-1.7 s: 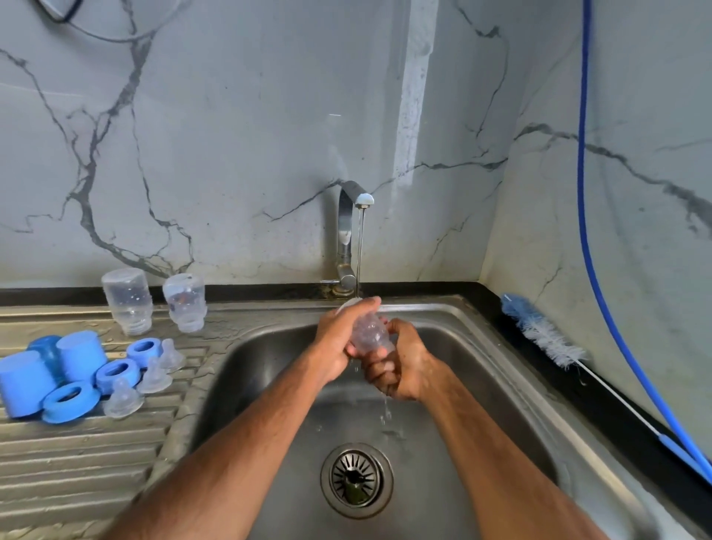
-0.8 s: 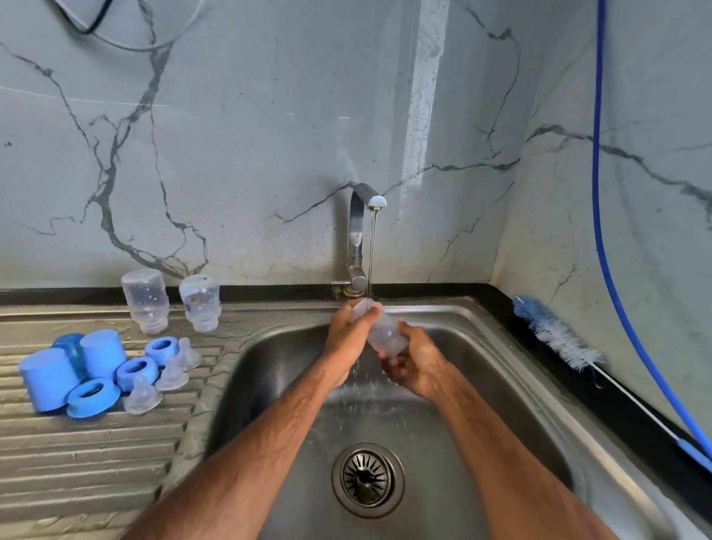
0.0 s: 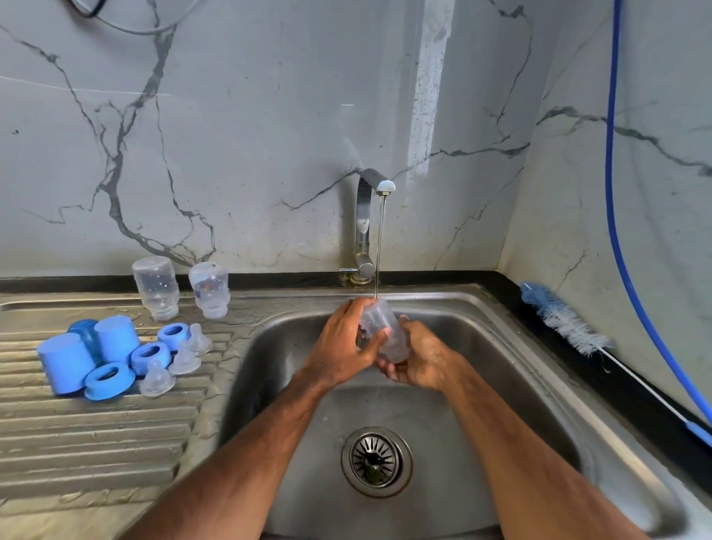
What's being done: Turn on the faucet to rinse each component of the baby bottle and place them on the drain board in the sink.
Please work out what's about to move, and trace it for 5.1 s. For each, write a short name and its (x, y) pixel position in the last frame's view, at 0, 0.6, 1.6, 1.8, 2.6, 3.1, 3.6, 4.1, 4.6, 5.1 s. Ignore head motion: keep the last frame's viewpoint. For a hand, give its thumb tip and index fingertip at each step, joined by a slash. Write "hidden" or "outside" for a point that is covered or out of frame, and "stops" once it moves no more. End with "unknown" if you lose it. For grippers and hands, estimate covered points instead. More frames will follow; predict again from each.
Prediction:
clear baby bottle: (385, 331) (373, 324) (375, 318) (386, 314) (389, 312) (384, 327) (379, 328) (376, 329) (376, 329) (360, 307)
metal faucet handle: (350, 271) (350, 271) (350, 271) (350, 271) (350, 271) (350, 271) (350, 271) (353, 269) (364, 255) (366, 257)
left hand: (390, 329)/(377, 301) (383, 310)/(375, 295) (380, 304)/(368, 294) (381, 293)/(377, 290) (388, 293)/(380, 279) (356, 297)/(338, 272) (342, 296)/(351, 291) (346, 271)/(349, 270) (363, 267)/(369, 245) (313, 311)/(334, 302)
right hand: (397, 320)/(374, 349) (382, 316)/(356, 345) (389, 305)/(372, 321) (401, 307)/(374, 324) (397, 297)/(373, 318) (371, 341)/(385, 313) (365, 346)/(382, 310) (363, 347)/(381, 313) (364, 342)/(383, 312) (344, 322)/(370, 287)

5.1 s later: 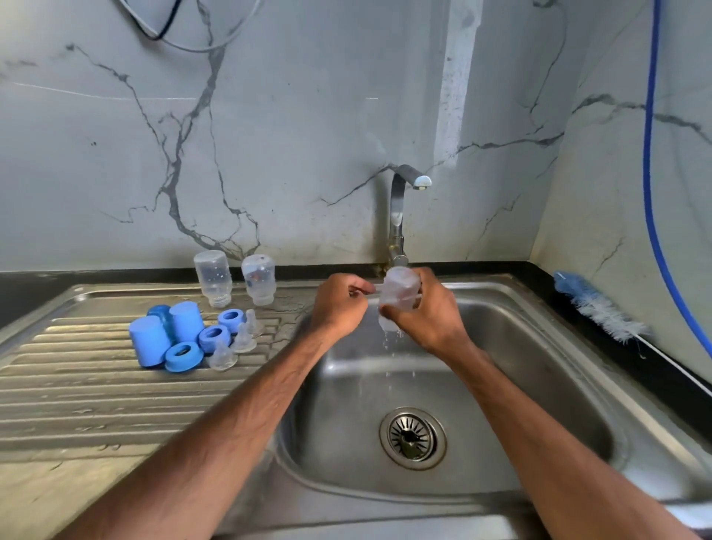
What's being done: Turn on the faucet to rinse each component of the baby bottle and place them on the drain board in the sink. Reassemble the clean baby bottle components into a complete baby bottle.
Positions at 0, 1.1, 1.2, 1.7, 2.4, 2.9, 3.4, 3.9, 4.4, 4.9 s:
clear baby bottle: (397, 295) (338, 281) (316, 260) (137, 211) (81, 197) (146, 259) (154, 263) stops
left hand: (352, 299)/(371, 291) (317, 315)/(316, 276) (279, 300)/(284, 259) (106, 208)/(104, 202) (93, 196)/(87, 189) (152, 258)/(147, 250) (159, 263)/(153, 255) (160, 273)/(145, 258) (111, 290)/(117, 261) (107, 355)/(131, 328)
right hand: (383, 308)/(406, 276) (317, 292)/(348, 263) (296, 272)/(330, 242) (120, 227)/(141, 198) (82, 230)/(141, 187) (160, 230)/(179, 211) (184, 252)/(191, 241) (198, 258)/(204, 249) (222, 313)/(216, 296) (207, 376)/(207, 362)

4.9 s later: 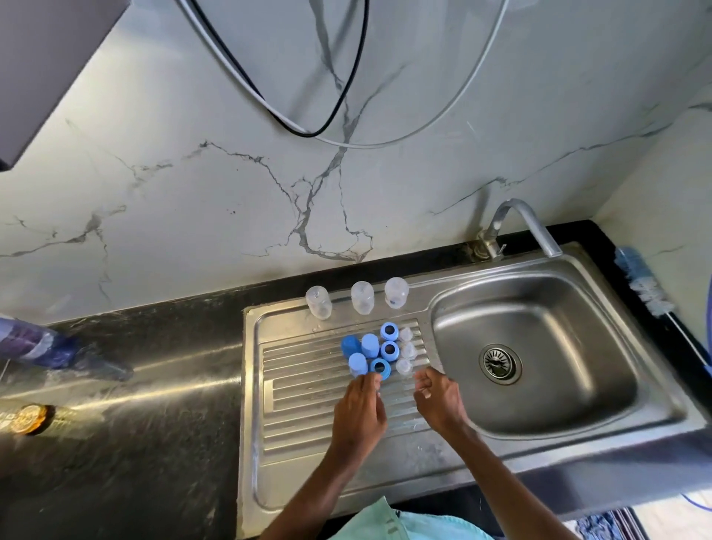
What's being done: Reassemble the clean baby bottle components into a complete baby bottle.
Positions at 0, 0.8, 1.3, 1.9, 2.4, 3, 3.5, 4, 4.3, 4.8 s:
teal-blue screw ring: (379, 369) (380, 367) (388, 394) (380, 368) (380, 369) (393, 370) (404, 369) (415, 373) stops
clear silicone nipple: (403, 366) (413, 372) (412, 381) (413, 351) (408, 366) (399, 373) (403, 370) (414, 371) (416, 371) (411, 375)
left hand: (377, 402)/(381, 384) (386, 397)/(381, 362) (397, 405)/(390, 396) (390, 378)/(379, 354) (373, 377)/(378, 361) (381, 370)/(392, 366) (392, 369)/(407, 360) (409, 366)/(415, 361) (411, 367)/(420, 364) (404, 372)/(411, 383)
right hand: (423, 393)/(414, 382) (418, 376)/(416, 368) (409, 383)/(415, 377) (410, 354)/(419, 344) (417, 360)/(403, 361) (405, 376)/(404, 367) (406, 372)/(421, 363) (414, 373)/(417, 363) (419, 369)/(416, 360) (416, 376)/(413, 370)

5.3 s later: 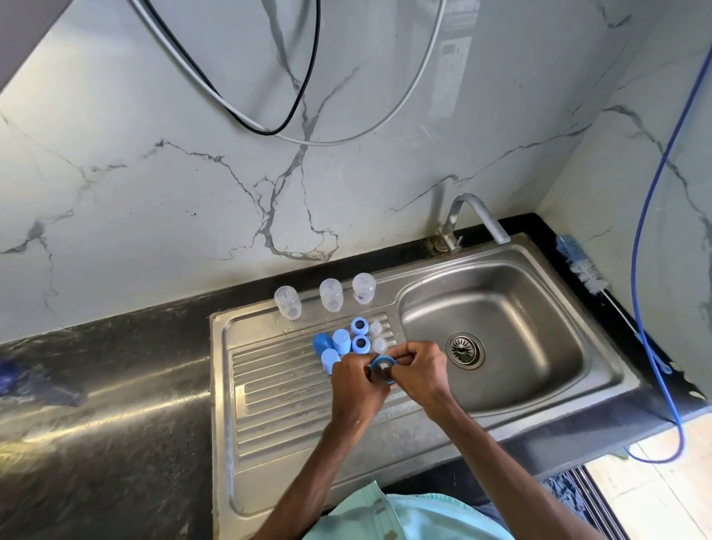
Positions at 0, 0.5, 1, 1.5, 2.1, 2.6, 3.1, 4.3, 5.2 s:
clear printed baby bottle: (364, 288) (364, 288) (364, 288) (364, 288) (364, 288) (368, 288) (372, 287) (360, 335) (355, 332)
teal-blue screw ring: (382, 366) (386, 365) (373, 351) (363, 352) (378, 323) (393, 300) (409, 299) (395, 340) (387, 333)
clear silicone nipple: (380, 370) (383, 367) (365, 351) (353, 353) (373, 339) (403, 309) (423, 307) hidden (402, 334)
left hand: (379, 374)/(389, 376) (377, 362)/(379, 376) (371, 351)/(376, 354) (366, 357)/(376, 362) (367, 322)/(370, 343) (367, 302)/(366, 267) (383, 294)/(368, 272) (368, 348)/(360, 317) (360, 345)/(355, 311)
right hand: (389, 374)/(387, 363) (390, 358)/(391, 366) (387, 355)/(378, 340) (373, 357)/(374, 342) (375, 328)/(375, 319) (390, 306)/(396, 296) (401, 311)/(411, 293) (390, 325)/(395, 341) (388, 309)/(383, 342)

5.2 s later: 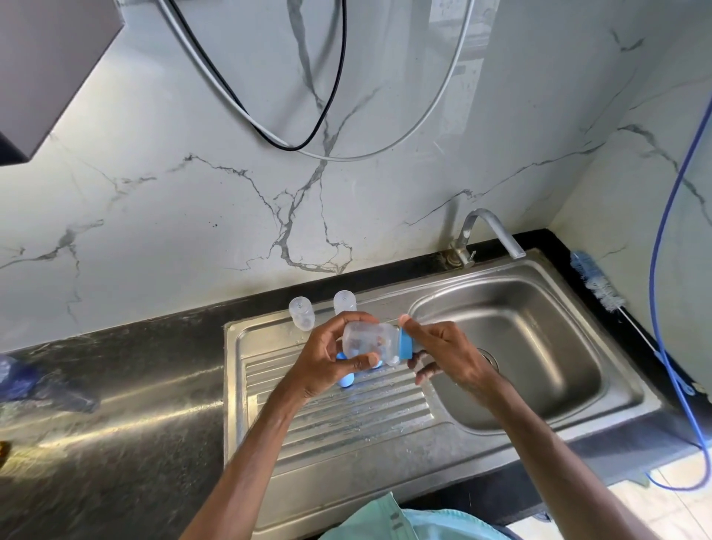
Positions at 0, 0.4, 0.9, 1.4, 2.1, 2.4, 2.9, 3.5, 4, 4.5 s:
clear printed baby bottle: (372, 343) (369, 345) (364, 350) (369, 349) (296, 362) (300, 367) (295, 360) (329, 341) (352, 345) (366, 355)
teal-blue screw ring: (405, 344) (402, 346) (397, 347) (401, 352) (296, 337) (300, 349) (302, 340) (354, 327) (382, 331) (395, 338)
clear silicone nipple: (419, 346) (421, 347) (414, 349) (359, 338) (297, 327) (300, 336) (305, 328) hidden hidden hidden
translucent dark blue cap: (334, 355) (334, 355) (334, 355) (334, 355) (334, 355) (334, 355) (326, 339) (375, 321) (405, 331) (416, 339)
left hand: (377, 355)/(372, 322) (377, 358)/(371, 326) (375, 360)/(368, 333) (380, 364)/(370, 330) (308, 356)/(303, 351) (316, 369)/(300, 357) (311, 360)/(294, 350) (348, 356)/(336, 318) (378, 362)/(361, 321) (394, 376)/(375, 332)
right hand: (406, 320)/(400, 354) (395, 339)/(404, 357) (393, 361)/(394, 339) (398, 340)/(394, 356) (360, 351)/(356, 355) (329, 343)/(332, 332) (318, 344)/(326, 333) (367, 337)/(364, 310) (392, 350)/(386, 319) (401, 357)/(395, 331)

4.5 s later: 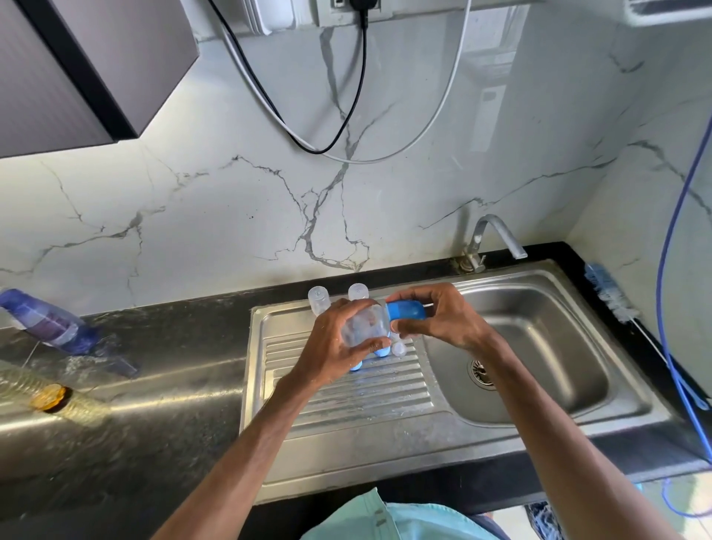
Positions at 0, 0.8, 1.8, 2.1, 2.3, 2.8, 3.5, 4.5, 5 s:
clear printed baby bottle: (366, 325) (362, 321) (383, 302) stops
teal-blue screw ring: (392, 312) (381, 307) (385, 292) stops
translucent dark blue cap: (408, 311) (394, 304) (386, 285) stops
light blue screw ring: (383, 352) (383, 352) (383, 352) (383, 352) (383, 352) hidden hidden (376, 336) (387, 330)
clear silicone nipple: (398, 349) (398, 349) (398, 349) (398, 349) (398, 349) (401, 347) (411, 352) (399, 327) (392, 326)
left hand: (387, 342)/(375, 305) (383, 333)/(366, 303) (354, 329)/(354, 318) (354, 327)/(354, 320) (356, 330)/(355, 323) (383, 368)/(384, 353) (383, 388)/(384, 373) (366, 332)/(377, 335) (377, 325)/(388, 326)
right hand: (394, 326)/(391, 304) (380, 319)/(379, 312) (381, 304)/(389, 283) (379, 306)/(390, 283) (381, 307)/(391, 281) (400, 358)/(402, 342) (410, 357)/(413, 346) (409, 314)/(403, 326) (398, 322)/(395, 315)

